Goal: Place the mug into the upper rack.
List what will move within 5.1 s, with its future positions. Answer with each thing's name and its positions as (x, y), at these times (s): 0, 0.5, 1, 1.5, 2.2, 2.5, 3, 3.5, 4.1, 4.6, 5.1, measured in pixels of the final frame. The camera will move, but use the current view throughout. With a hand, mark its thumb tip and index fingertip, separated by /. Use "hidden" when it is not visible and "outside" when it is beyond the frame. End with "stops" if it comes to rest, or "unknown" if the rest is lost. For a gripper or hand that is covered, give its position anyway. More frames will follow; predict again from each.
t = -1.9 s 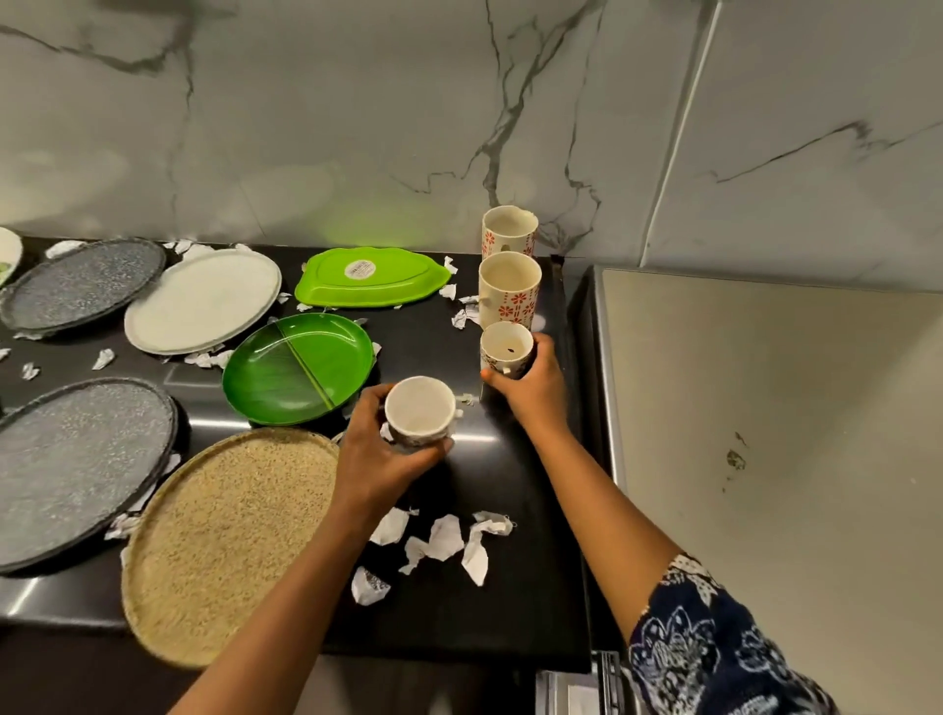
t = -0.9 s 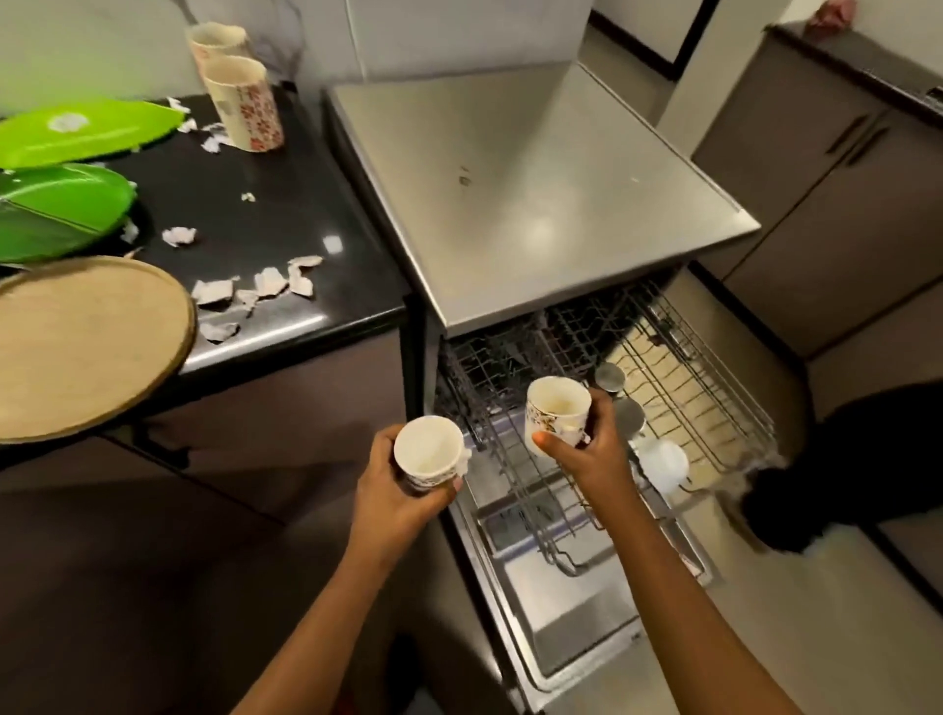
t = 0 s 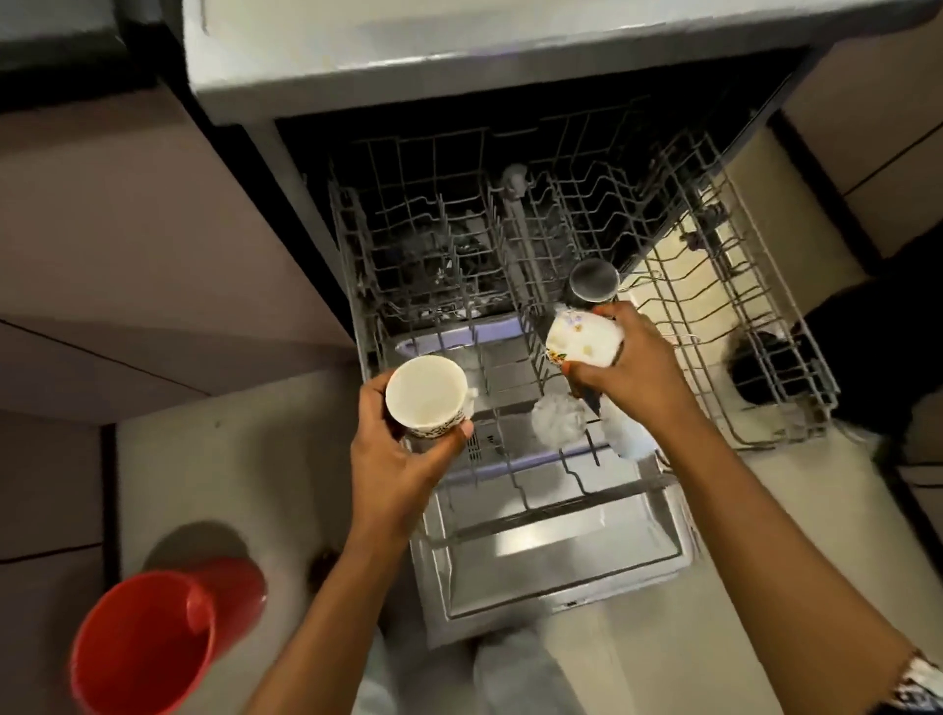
small white patterned teacup: (429, 397) (446, 372) (442, 382) (444, 391) (386, 417) (384, 416) (400, 406) (452, 398) (457, 397) (459, 396) (464, 395)
small white mug with orange base rim: (584, 339) (541, 355) (533, 364) (541, 364) (541, 364) (541, 364) (541, 364) (538, 365) (569, 414) (567, 407) (567, 422)
clear cut-glass tumbler: (558, 420) (558, 420) (558, 420) (558, 420) (542, 420) (508, 432) stops
left hand: (474, 430)/(416, 373) (488, 399)/(431, 350) (486, 408)/(425, 359) (491, 425)/(426, 365) (437, 446)/(364, 393) (435, 442)/(363, 393) (451, 436)/(378, 382) (497, 428)/(434, 372) (499, 430)/(440, 374) (502, 424)/(441, 372) (506, 425)/(447, 371)
right hand: (567, 371)/(593, 311) (560, 370)/(523, 319) (552, 381)/(508, 336) (561, 408)/(558, 358) (537, 452)/(560, 382) (501, 459)/(521, 397) (534, 409)/(531, 357) (563, 375)/(510, 339) (579, 440)/(549, 378) (564, 439)/(563, 375) (568, 454)/(568, 391)

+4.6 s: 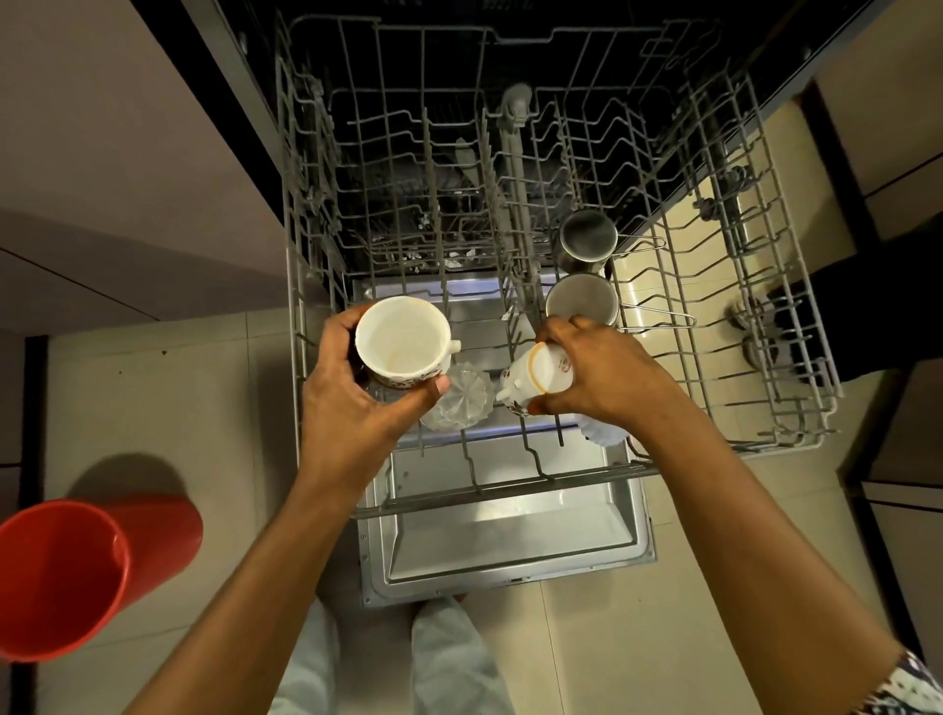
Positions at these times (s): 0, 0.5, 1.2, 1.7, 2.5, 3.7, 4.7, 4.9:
small white patterned teacup: (404, 342) (410, 341) (419, 337) (423, 338) (421, 336) (524, 323) (513, 307) (510, 314)
small white mug with orange base rim: (536, 374) (534, 393) (540, 392) (532, 395) (524, 397) (533, 388) stops
left hand: (452, 383)/(387, 311) (456, 385)/(393, 310) (465, 385)/(404, 307) (468, 384)/(405, 306) (469, 381)/(406, 302) (514, 394)/(484, 279) (470, 432)/(478, 351) (469, 431)/(478, 347)
right hand: (527, 410)/(537, 338) (530, 429)/(540, 357) (564, 413)/(517, 357) (558, 373)/(491, 361) (540, 406)/(495, 359) (575, 309)/(537, 306) (506, 305)/(516, 261) (498, 315)/(507, 269)

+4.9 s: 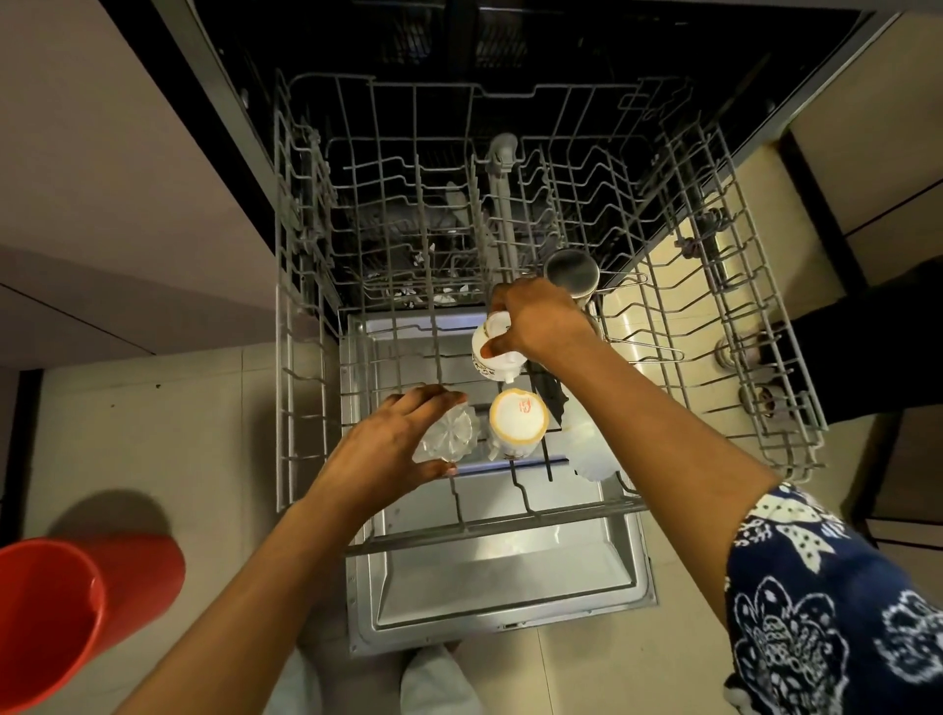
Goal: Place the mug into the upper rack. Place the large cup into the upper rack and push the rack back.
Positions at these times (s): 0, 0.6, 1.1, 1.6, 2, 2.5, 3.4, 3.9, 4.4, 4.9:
left hand: (456, 465)/(465, 381) (374, 386)/(348, 319) (367, 395)/(349, 322) (367, 398)/(348, 331) (365, 396)/(349, 339) (353, 371)/(347, 328) outside outside outside outside
right hand: (485, 349)/(494, 305) (546, 367)/(559, 298) (564, 389)/(557, 305) (578, 389)/(564, 305) (591, 390)/(586, 302) (529, 325)/(554, 271) outside outside outside outside

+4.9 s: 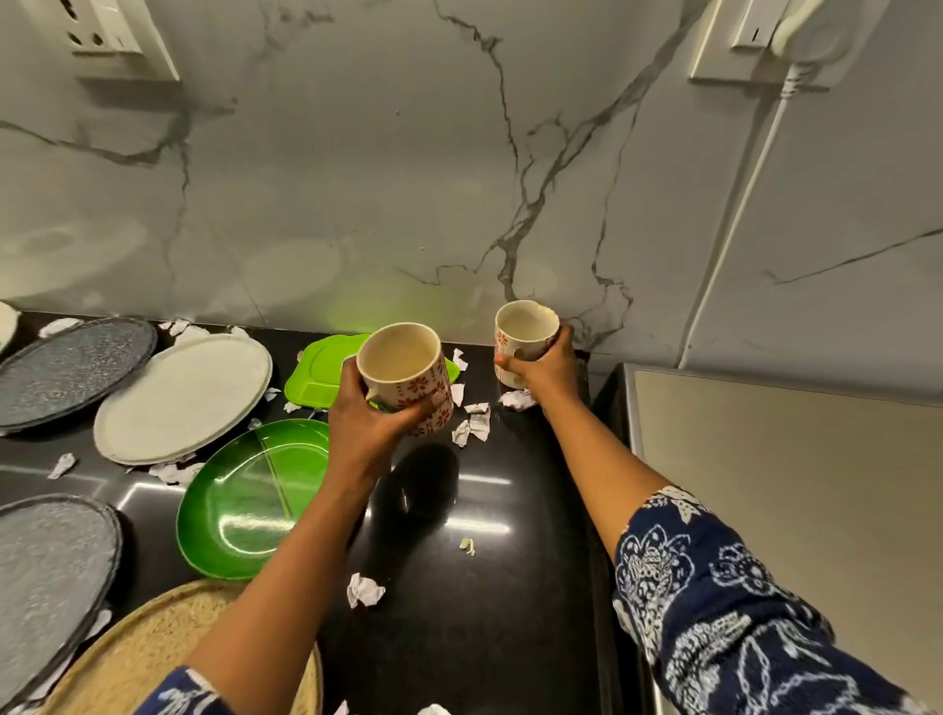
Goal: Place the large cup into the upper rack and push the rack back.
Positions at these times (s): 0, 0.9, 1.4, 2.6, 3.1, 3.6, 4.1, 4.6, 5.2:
large cream mug with red flowers: (405, 377) outside outside outside outside outside outside outside outside
chipped cream mug with red flowers: (525, 342) hidden outside outside outside outside stops

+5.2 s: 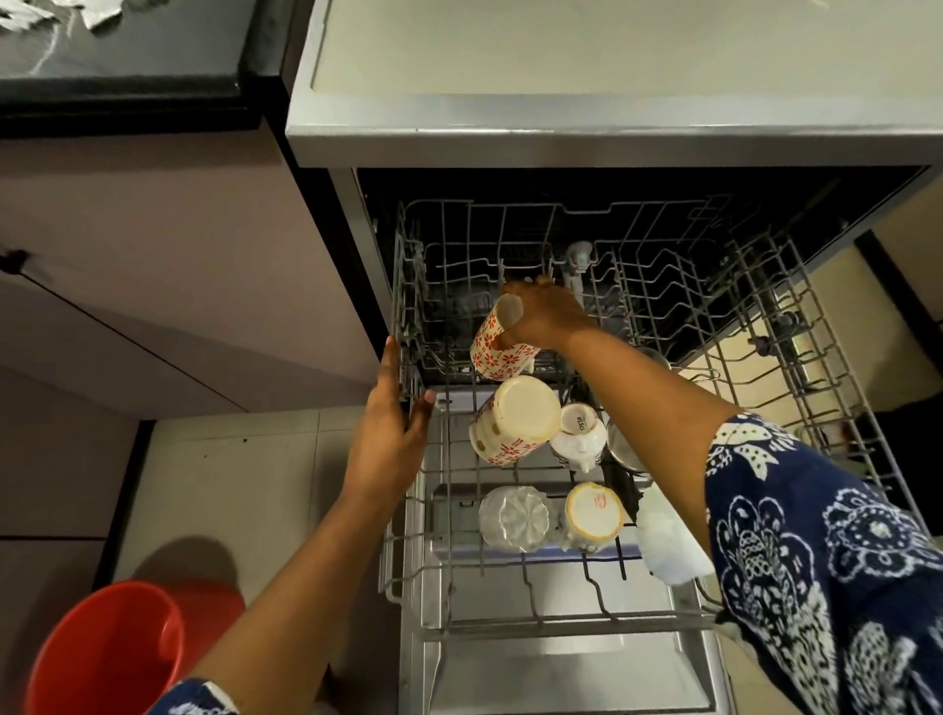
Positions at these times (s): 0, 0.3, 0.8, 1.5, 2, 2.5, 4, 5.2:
large cream mug with red flowers: (504, 339) (510, 344) (512, 341) (531, 334) (531, 334) (531, 334) (531, 334) hidden
upper grey wire dishwasher rack: (611, 405) (611, 405) (611, 405) (629, 436) (642, 416) (622, 300) (587, 212) (571, 280)
lower grey wire dishwasher rack: hidden hidden hidden hidden hidden hidden (583, 340) (551, 345)
left hand: (436, 386)/(390, 329) (440, 387)/(391, 328) (438, 391)/(392, 333) (581, 668)/(521, 585) (572, 597)/(513, 539) (558, 424)/(512, 379) (531, 315)/(527, 257) (508, 408)/(494, 373)
right hand: (492, 345)/(503, 290) (504, 351)/(516, 309) (516, 340)/(534, 292) (763, 631)/(769, 563) (744, 577)/(754, 524) (708, 412)/(712, 367) (670, 313)/(658, 258) (591, 405)/(593, 373)

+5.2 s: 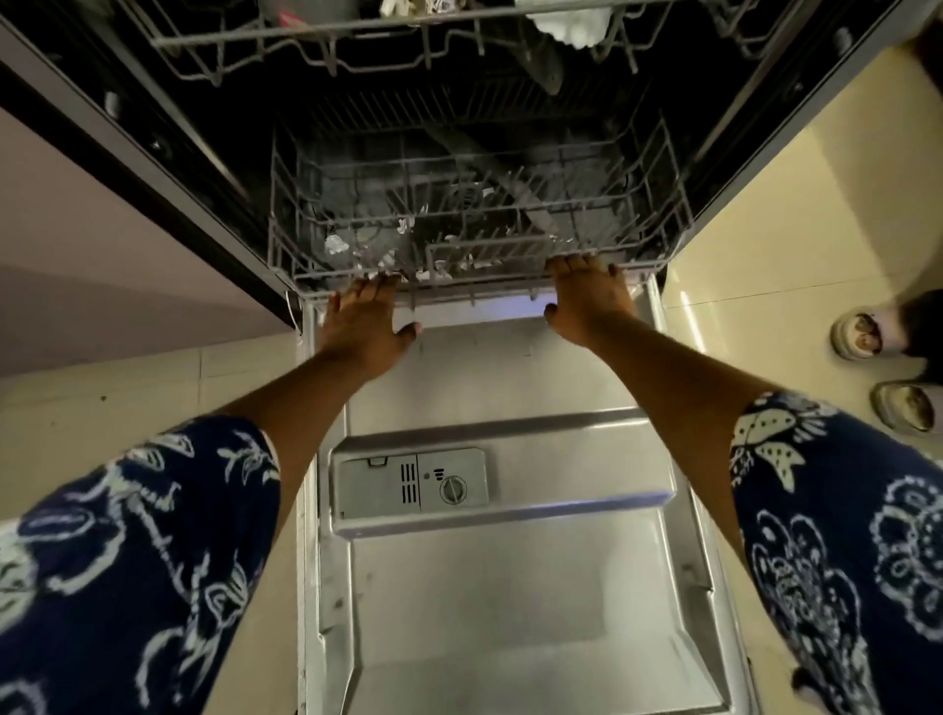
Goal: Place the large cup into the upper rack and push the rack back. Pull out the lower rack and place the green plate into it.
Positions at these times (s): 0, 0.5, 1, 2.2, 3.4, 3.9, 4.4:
lower grey wire dishwasher rack: (474, 206) (493, 328) (501, 435) hidden hidden hidden hidden
left hand: (417, 319)/(393, 266) (448, 521)/(401, 462) (465, 686)/(407, 613) unknown
right hand: (549, 304)/(552, 254) (591, 502)/(577, 447) (610, 668)/(604, 590) unknown

